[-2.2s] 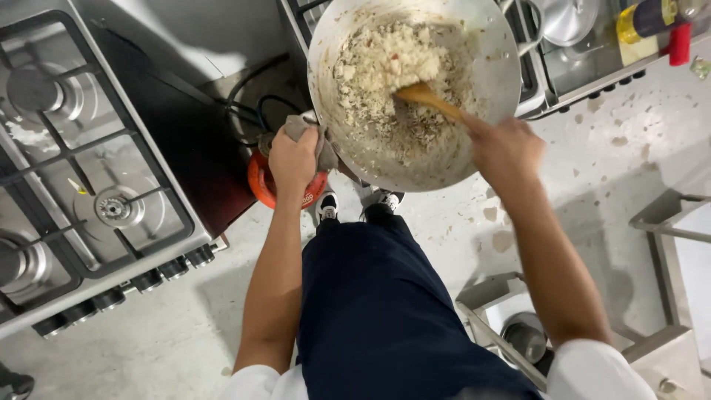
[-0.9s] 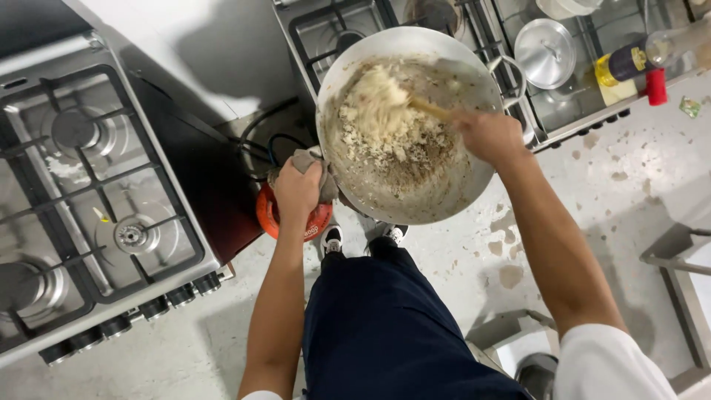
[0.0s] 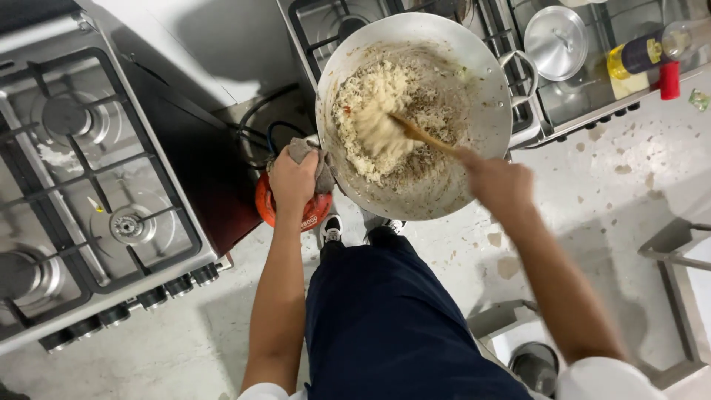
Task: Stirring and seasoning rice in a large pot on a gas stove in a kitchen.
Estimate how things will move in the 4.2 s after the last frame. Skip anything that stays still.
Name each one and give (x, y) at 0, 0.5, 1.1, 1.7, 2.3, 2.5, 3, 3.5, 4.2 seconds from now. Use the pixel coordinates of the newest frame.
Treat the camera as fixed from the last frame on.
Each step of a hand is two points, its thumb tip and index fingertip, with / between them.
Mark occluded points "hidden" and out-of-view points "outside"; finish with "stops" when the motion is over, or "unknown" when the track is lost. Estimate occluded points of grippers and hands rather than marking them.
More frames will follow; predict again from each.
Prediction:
wooden spoon: (431, 141) (420, 127) (464, 191) (462, 140) (451, 150) (457, 165) (448, 164) (434, 157) (434, 157)
grey cloth: (308, 161) (306, 161) (307, 160) (307, 164) (306, 162) (307, 162) (300, 159) (345, 234) hidden
clear oil bottle with yellow and dark label: (660, 49) (660, 49) (660, 49) (660, 49) (660, 49) (660, 49) (660, 49) (660, 49) (690, 97)
left hand: (312, 151)/(303, 151) (309, 149)/(301, 149) (311, 152)/(301, 152) (312, 154)/(304, 154) (309, 152)/(299, 152) (311, 147)/(297, 152) (284, 152)/(275, 146) (330, 240)/(314, 209) outside
right hand: (480, 161)/(472, 149) (463, 128)/(446, 124) (505, 203)/(482, 182) (503, 160)/(485, 146) (495, 173)/(483, 161) (492, 183)/(479, 172) (488, 190)/(487, 177) (583, 153)/(620, 136) (659, 106)/(684, 74)

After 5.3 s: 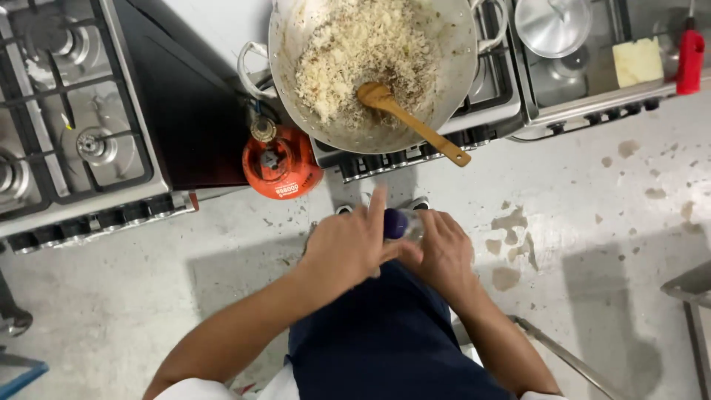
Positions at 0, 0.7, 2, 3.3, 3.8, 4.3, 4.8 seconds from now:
grey cloth: hidden (338, 245) (238, 274) (236, 234) (481, 174) (511, 197) (586, 154)
clear oil bottle with yellow and dark label: (416, 228) (405, 222) (502, 64) (498, 52) (533, 146) (547, 194) (578, 170)
blue bottle cap: (393, 223) (338, 195) (111, 263) (140, 181) (582, 99) (616, 165) (637, 134)
left hand: (413, 252)/(382, 207) (376, 210)/(364, 189) (224, 237)/(204, 218) (235, 179)/(204, 142) (566, 136)/(552, 98) (556, 211)/(554, 143) (595, 188)/(588, 116)
right hand: (400, 243)/(416, 215) (395, 235)/(421, 206) (437, 73)/(462, 33) (480, 37)/(514, 12) (505, 153)/(532, 122) (497, 223)/(516, 182) (535, 174)/(551, 151)

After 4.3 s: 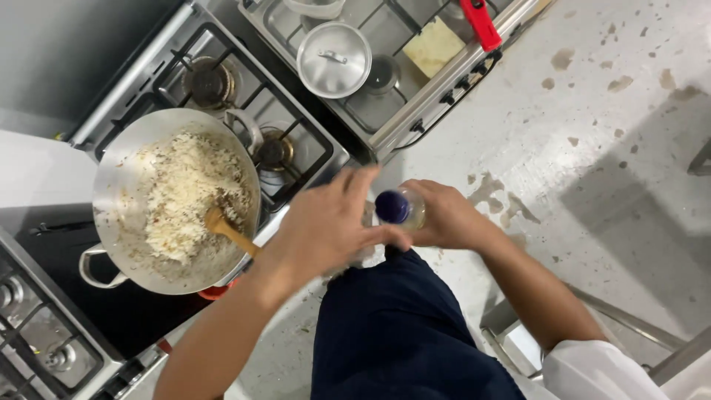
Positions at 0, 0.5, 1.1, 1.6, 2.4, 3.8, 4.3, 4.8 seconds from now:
large metal wok: (177, 201) (177, 201) (177, 201) (177, 201) (125, 206) (128, 197) (133, 193) (129, 198)
wooden spoon: (239, 239) (239, 239) (239, 239) (199, 255) (173, 212) (184, 267) (167, 222) (181, 230)
grey cloth: (358, 250) (386, 188) outside (133, 270) (124, 260) (129, 260) stops
clear oil bottle with yellow and dark label: (409, 209) (440, 156) (453, 17) (367, 16) stops
blue bottle cap: (391, 207) (449, 110) hidden hidden hidden (160, 58) stops
left hand: (400, 243)/(376, 173) (410, 215)/(370, 152) outside (108, 296)/(116, 274) (113, 253)/(122, 251) (122, 252)/(126, 252) (129, 252)/(131, 253) (122, 254)/(129, 253)
right hand: (398, 243)/(395, 196) (416, 172)/(421, 141) (447, 13)/outside (290, 247)/(267, 223) (259, 206)/(246, 194) (271, 251)/(260, 234) (268, 240)/(248, 216) (284, 243)/(257, 219)

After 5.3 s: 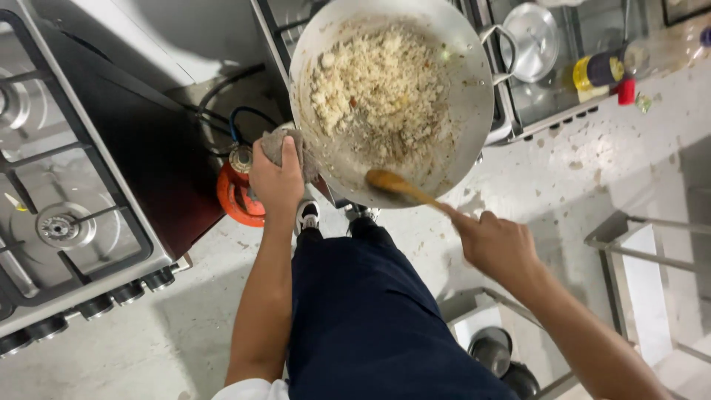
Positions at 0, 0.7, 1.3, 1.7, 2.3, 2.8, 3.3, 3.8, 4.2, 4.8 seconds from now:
wooden spoon: (420, 196) (426, 113) (436, 63) (478, 76) (405, 126) (464, 124) (429, 117) (405, 141) (382, 142) (418, 166)
right hand: (462, 213)/(445, 194) (466, 147)/(459, 133) (480, 105)/(453, 86) (506, 126)/(480, 103) (451, 155)/(432, 138) (487, 175)/(471, 144) (469, 167)/(454, 137) (440, 187)/(428, 155) (425, 177)/(408, 147) (456, 189)/(437, 162)

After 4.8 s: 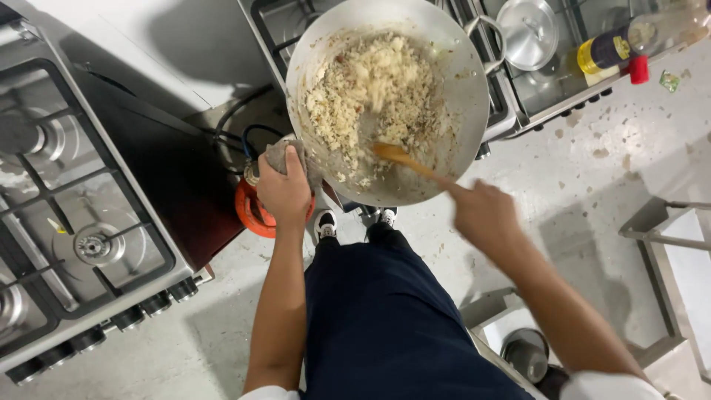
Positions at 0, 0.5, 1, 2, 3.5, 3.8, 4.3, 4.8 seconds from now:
large metal wok: (388, 100) (389, 102) (392, 109) (394, 102) (404, 104) stops
wooden spoon: (420, 168) (424, 121) (454, 92) (418, 139) (444, 156) (441, 139) (420, 135) (404, 128)
right hand: (459, 188)/(438, 163) (455, 169)/(439, 138) (485, 128)/(472, 110) (463, 182)/(439, 158) (473, 190)/(450, 151) (471, 177)/(451, 140) (470, 156)/(453, 139) (450, 154)/(429, 139)

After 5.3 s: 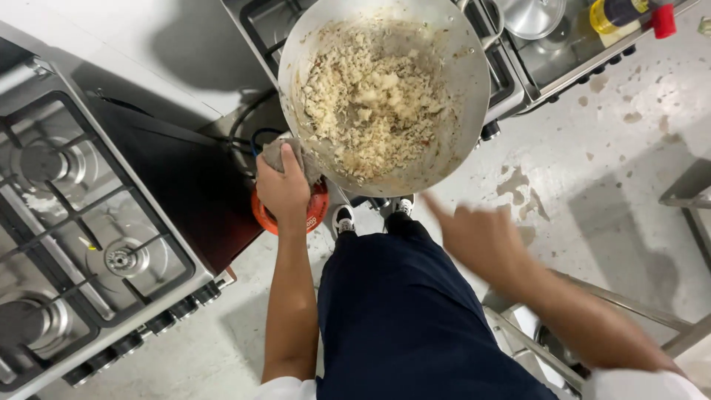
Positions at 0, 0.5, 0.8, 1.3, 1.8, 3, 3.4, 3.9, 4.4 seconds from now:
large metal wok: (383, 89) (385, 89) (387, 96) (393, 100) (388, 91) (438, 131) hidden hidden hidden
wooden spoon: (417, 189) (470, 150) (404, 135) (409, 119) (412, 118) (439, 157) hidden hidden hidden
grey cloth: (287, 156) (290, 155) (287, 153) (288, 147) (284, 152) hidden (507, 297) (504, 292) (496, 311)
right hand: (454, 209)/(426, 178) (503, 175)/(478, 155) (466, 151)/(441, 132) (466, 120)/(446, 117) (460, 152)/(449, 137) (540, 269)/(533, 259) (615, 367)/(609, 362) (651, 379)/(650, 383) outside

